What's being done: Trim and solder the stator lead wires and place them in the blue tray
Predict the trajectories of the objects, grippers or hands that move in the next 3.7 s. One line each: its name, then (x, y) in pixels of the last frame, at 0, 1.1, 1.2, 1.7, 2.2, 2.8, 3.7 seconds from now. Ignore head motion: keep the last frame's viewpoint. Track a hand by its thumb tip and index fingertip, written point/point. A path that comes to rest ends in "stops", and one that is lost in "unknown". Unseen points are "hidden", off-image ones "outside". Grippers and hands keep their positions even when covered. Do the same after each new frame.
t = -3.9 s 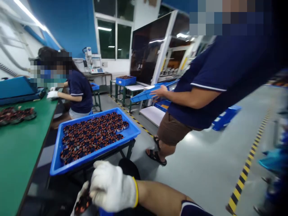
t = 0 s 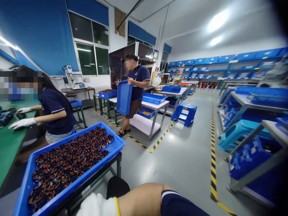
left hand: (166, 192)/(169, 200) (94, 202)/(98, 195) outside/(85, 215) outside outside outside outside

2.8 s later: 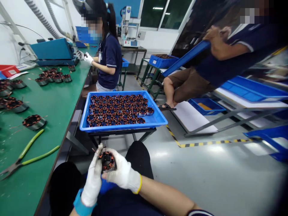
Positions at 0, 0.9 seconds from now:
copper-wound stator: (108, 162) (115, 166)
left hand: (99, 158)/(101, 147) (104, 154)/(100, 159)
right hand: (101, 179)/(103, 150) (116, 189)/(110, 155)

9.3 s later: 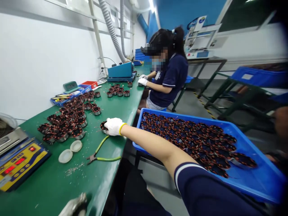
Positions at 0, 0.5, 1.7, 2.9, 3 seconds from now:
copper-wound stator: (105, 127) (83, 190) (69, 187) (74, 150) (74, 150)
right hand: (103, 131)/(106, 126) (87, 208)/(82, 195) (70, 203)/(69, 171) (75, 158)/(68, 145) (75, 158)/(68, 146)

